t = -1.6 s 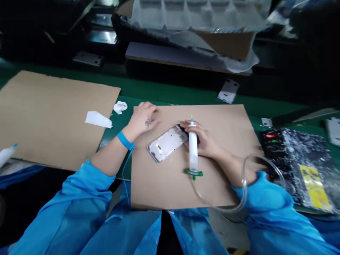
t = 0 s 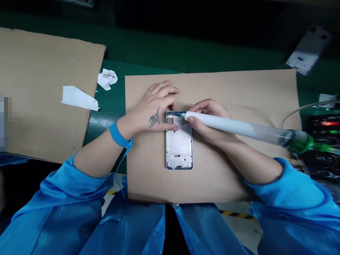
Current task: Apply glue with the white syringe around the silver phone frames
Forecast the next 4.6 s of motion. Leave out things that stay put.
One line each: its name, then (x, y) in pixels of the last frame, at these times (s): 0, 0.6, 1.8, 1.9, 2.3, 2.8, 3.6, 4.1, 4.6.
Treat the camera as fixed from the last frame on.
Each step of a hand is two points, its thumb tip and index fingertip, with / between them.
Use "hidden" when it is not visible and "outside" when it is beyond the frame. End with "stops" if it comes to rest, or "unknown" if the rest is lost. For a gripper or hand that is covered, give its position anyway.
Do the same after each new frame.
white glue syringe: (244, 129) (243, 128) (247, 126) (246, 126) (246, 125) (240, 124) (238, 122) (235, 123) (238, 123)
left hand: (179, 134)/(172, 114) (180, 134)/(172, 114) (182, 134)/(173, 114) (183, 134)/(174, 114) (183, 134)/(176, 115) (181, 131)/(177, 116) stops
right hand: (183, 117)/(191, 114) (181, 118)/(190, 115) (182, 120)/(192, 116) (183, 120)/(192, 115) (188, 117)/(194, 116) (189, 117)/(197, 116) (191, 114)/(197, 113) (187, 117)/(194, 114) (187, 115)/(195, 113)

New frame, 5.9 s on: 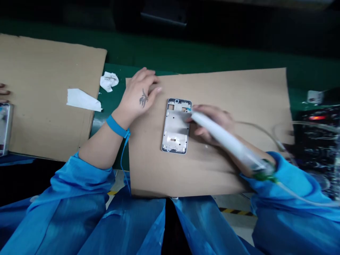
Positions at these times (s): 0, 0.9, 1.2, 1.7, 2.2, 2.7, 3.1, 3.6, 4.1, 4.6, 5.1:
white glue syringe: hidden (188, 54) (185, 43) (198, 56) (197, 142) (251, 104) (248, 113) (234, 114) stops
silver phone frame: (164, 14) (164, 14) (175, 10) (183, 38) (173, 113) (175, 124) (179, 131) (176, 129) stops
left hand: (170, 91)/(168, 85) (168, 105)/(164, 83) (168, 105)/(164, 83) (166, 113)/(163, 82) (160, 107)/(164, 86) (179, 126)/(173, 99) (181, 128)/(172, 110) (184, 117)/(175, 105) (187, 124)/(176, 109) (183, 127)/(176, 110) (181, 129)/(174, 108)

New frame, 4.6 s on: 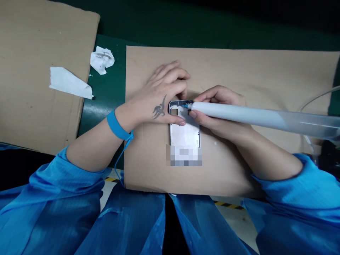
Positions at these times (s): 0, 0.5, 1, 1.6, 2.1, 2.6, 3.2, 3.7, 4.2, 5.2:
white glue syringe: (258, 118) (261, 116) (265, 115) (272, 112) (272, 111) (268, 110) (265, 114) (302, 104) (230, 93) (229, 84)
silver phone frame: (184, 132) (184, 132) (186, 132) (187, 132) (187, 132) (188, 133) (188, 134) (192, 133) (205, 72) (273, 34)
left hand: (190, 126)/(183, 105) (187, 129)/(181, 103) (186, 129)/(181, 103) (188, 130)/(181, 103) (188, 131)/(182, 104) (189, 130)/(182, 104) (188, 130)/(181, 104) (187, 118)/(181, 93) (168, 89)/(161, 59) (174, 109)/(175, 76)
right hand: (185, 113)/(195, 106) (186, 115)/(197, 106) (187, 112)/(197, 105) (188, 111)/(199, 105) (188, 109)/(199, 104) (186, 109)/(200, 103) (183, 111)/(193, 103) (206, 99)/(209, 95) (212, 72)/(220, 61) (225, 68)/(244, 48)

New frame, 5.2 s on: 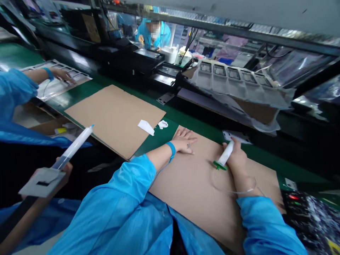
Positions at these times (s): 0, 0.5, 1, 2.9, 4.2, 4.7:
white glue syringe: (226, 154) (203, 146) (172, 113) (221, 172) (233, 164) (234, 164)
silver phone frame: (236, 137) (263, 140) stops
silver phone frame: (166, 98) (166, 98) (166, 106) (197, 164) (203, 158) (202, 158)
left hand: (192, 155)/(195, 139) (201, 161)/(198, 143) (196, 162)/(196, 150) (195, 154)/(197, 144) (201, 163)/(194, 151) (199, 164)/(194, 151)
right hand: (222, 145)/(230, 139) (191, 134)/(193, 129) (168, 109)/(171, 105) (204, 160)/(205, 158) (203, 153)/(205, 153) (201, 153)/(205, 153)

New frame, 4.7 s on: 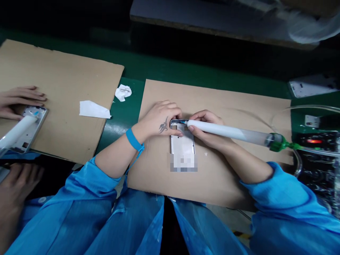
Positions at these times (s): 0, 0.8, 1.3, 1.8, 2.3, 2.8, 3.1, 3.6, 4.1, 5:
white glue syringe: (231, 132) (232, 133) (231, 133) (233, 133) (235, 131) (240, 131) (241, 131) (242, 129) (242, 129) (238, 131)

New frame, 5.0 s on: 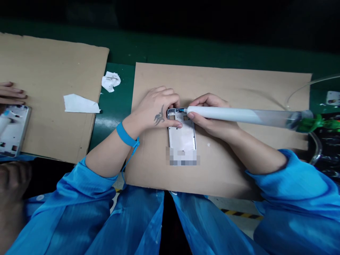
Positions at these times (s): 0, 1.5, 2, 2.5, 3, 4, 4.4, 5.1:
white glue syringe: (247, 116) (229, 137) (242, 83) (185, 102) (108, 56) (171, 66) (212, 145) (256, 131)
silver phone frame: (182, 137) (184, 138) (227, 66) (271, 46) stops
silver phone frame: (14, 130) (14, 130) (14, 130) (14, 130) (58, 26) (105, 46) (181, 124) (176, 134)
left hand: (186, 133)/(174, 111) (165, 89)/(165, 83) (172, 106)/(165, 82) (180, 116)/(167, 84) (175, 116)/(175, 93) (181, 117)/(168, 85) (169, 104)/(170, 93) (178, 127)/(178, 105)
right hand: (182, 114)/(191, 109) (192, 121)/(190, 102) (227, 73)/(248, 59) (167, 89)/(167, 70) (90, 52)/(85, 32) (147, 65)/(160, 38) (193, 130)/(195, 117) (216, 119)/(201, 100)

